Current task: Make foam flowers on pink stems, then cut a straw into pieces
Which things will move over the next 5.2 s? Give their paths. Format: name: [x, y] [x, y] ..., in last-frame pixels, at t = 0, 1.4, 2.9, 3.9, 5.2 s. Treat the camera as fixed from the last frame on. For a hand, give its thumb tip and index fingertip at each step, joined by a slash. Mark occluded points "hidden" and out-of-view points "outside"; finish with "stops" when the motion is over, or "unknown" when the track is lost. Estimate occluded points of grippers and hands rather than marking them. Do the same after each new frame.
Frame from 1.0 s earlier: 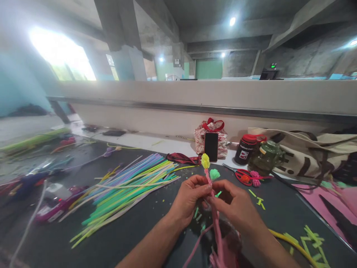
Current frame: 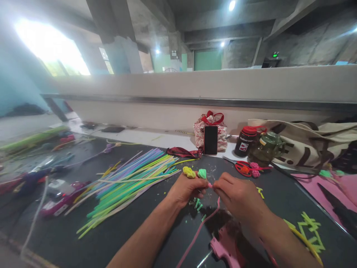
pink stem with yellow and green buds: [211, 186] [215, 191] [213, 184] [207, 180] [216, 192]
left hand: [210, 185]/[206, 185] [215, 193]/[212, 190] [206, 187]/[204, 182] [205, 180]/[200, 178] [211, 197]/[207, 189]

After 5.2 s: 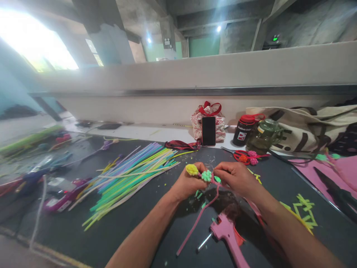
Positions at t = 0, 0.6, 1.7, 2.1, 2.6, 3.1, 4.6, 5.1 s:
pink stem with yellow and green buds: [214, 181] [204, 169] [204, 171] [205, 172] [210, 167] [207, 168] [215, 171] [240, 158]
pink stem with single green bud: [210, 203] [210, 203] [210, 203] [210, 203] [210, 203] [210, 203] [210, 203] [203, 212]
left hand: [209, 185]/[205, 178] [203, 170]/[198, 169] [202, 170]/[201, 169] [205, 173]/[199, 171] [210, 169]/[210, 167] [208, 167]/[208, 170] [215, 176]/[215, 181] [227, 186]/[218, 189]
right hand: [214, 172]/[214, 179] [205, 175]/[205, 183] [211, 167]/[205, 170] [207, 175]/[206, 180] [213, 168]/[211, 173] [208, 171]/[207, 176] [214, 168]/[215, 172] [240, 155]/[240, 157]

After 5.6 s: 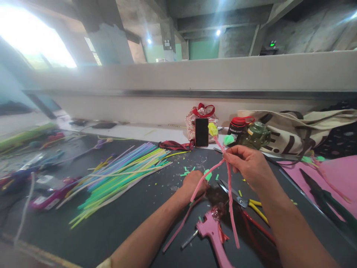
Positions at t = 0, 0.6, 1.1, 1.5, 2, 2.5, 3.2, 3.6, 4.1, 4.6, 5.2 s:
pink stem with yellow and green buds: [225, 157] [222, 158] [218, 161] [215, 158] [214, 162] [210, 160] [216, 158] [210, 160] [210, 163] [211, 163] [209, 171]
pink stem with single green bud: [193, 205] [198, 169] [214, 169] [213, 165] [212, 168] [210, 165] [214, 159] [209, 162] [209, 164] [209, 166] [208, 174]
left hand: [209, 184]/[207, 185] [197, 151]/[197, 162] [212, 158]/[217, 170] [210, 155]/[212, 162] [209, 160]/[211, 165] [212, 157]/[211, 162] [203, 163]/[204, 159] [209, 161]/[211, 160] [210, 162]/[210, 161] [206, 160]/[209, 160] [207, 172]/[207, 171]
right hand: [224, 155]/[224, 158] [221, 155]/[221, 160] [217, 156]/[216, 161] [216, 155]/[214, 159] [214, 157]/[213, 161] [211, 158]/[210, 161] [216, 159]/[215, 159] [210, 161]/[208, 160] [211, 165]/[208, 161] [213, 167]/[209, 164] [210, 173]/[211, 169]

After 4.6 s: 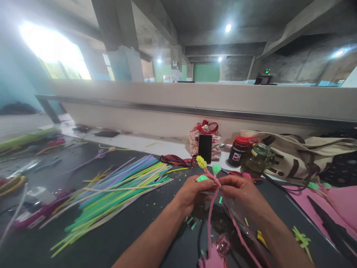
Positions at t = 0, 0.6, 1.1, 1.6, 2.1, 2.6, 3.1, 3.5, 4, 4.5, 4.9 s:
pink stem with yellow and green buds: [218, 185] [216, 194] [216, 195] [216, 195] [214, 194] [213, 194] [214, 196] [213, 196] [209, 186] [212, 187] [212, 189]
pink stem with single green bud: [216, 188] [214, 198] [215, 200] [215, 200] [213, 199] [212, 200] [213, 201] [213, 201] [209, 190] stops
left hand: [214, 183]/[217, 182] [214, 195]/[213, 195] [214, 192]/[214, 192] [217, 198]/[213, 195] [215, 192]/[212, 195] [216, 193]/[210, 195] [216, 201]/[212, 197] [216, 198]/[213, 196] [212, 188]/[209, 189] [211, 187]/[212, 188] [212, 190]/[212, 190]
right hand: [220, 190]/[216, 186] [217, 196]/[217, 191] [217, 197]/[220, 192] [217, 199]/[218, 194] [217, 199]/[218, 200] [212, 198]/[214, 195] [214, 201]/[216, 198] [214, 200]/[217, 196] [214, 192]/[210, 193] [217, 182]/[218, 190] [214, 184]/[215, 188]

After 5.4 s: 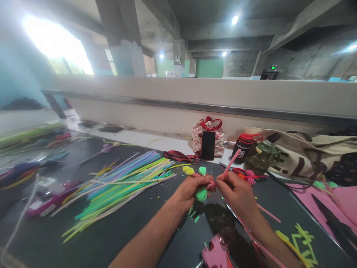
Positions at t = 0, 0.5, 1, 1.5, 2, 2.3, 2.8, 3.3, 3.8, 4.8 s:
pink stem with yellow and green buds: [215, 184] [215, 184] [216, 184] [216, 184] [215, 184] [216, 184] [208, 182] [213, 182] [211, 186] [218, 195]
pink stem with single green bud: [215, 187] [215, 187] [216, 187] [216, 187] [215, 187] [216, 187] [208, 185] [213, 185] [211, 187] [219, 196]
left hand: [211, 181]/[213, 182] [214, 182]/[214, 187] [216, 193]/[217, 186] [215, 182]/[215, 186] [217, 189]/[215, 188] [217, 188]/[215, 187] [205, 183]/[205, 182] [212, 181]/[209, 180] [207, 184]/[207, 184] [219, 199]/[220, 199]
right hand: [218, 181]/[216, 184] [218, 182]/[217, 185] [219, 183]/[217, 187] [219, 184]/[217, 188] [219, 185]/[216, 189] [217, 185]/[216, 187] [219, 187]/[211, 179] [214, 179]/[213, 190] [216, 189]/[213, 195] [224, 185]/[226, 197]

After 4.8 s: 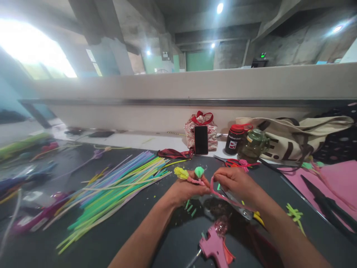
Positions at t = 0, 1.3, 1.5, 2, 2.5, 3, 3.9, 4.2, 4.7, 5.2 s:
pink stem with yellow and green buds: [211, 188] [209, 186] [210, 184] [210, 183] [211, 183] [207, 183] [205, 175] stops
pink stem with single green bud: [211, 188] [210, 186] [210, 185] [211, 183] [211, 185] [207, 184] [205, 176] stops
left hand: [211, 191]/[212, 191] [210, 189]/[210, 189] [209, 185]/[209, 185] [210, 183]/[209, 182] [208, 178]/[211, 180] [207, 184]/[205, 179] [203, 172]/[202, 170] [198, 174]/[199, 170] [207, 178]/[209, 175] [208, 174]/[209, 172]
right hand: [216, 177]/[219, 189] [213, 175]/[213, 185] [212, 177]/[217, 188] [210, 182]/[210, 191] [215, 176]/[209, 176] [207, 185]/[207, 188] [206, 177]/[204, 177] [206, 180]/[204, 181] [209, 179]/[206, 182] [208, 176]/[206, 176]

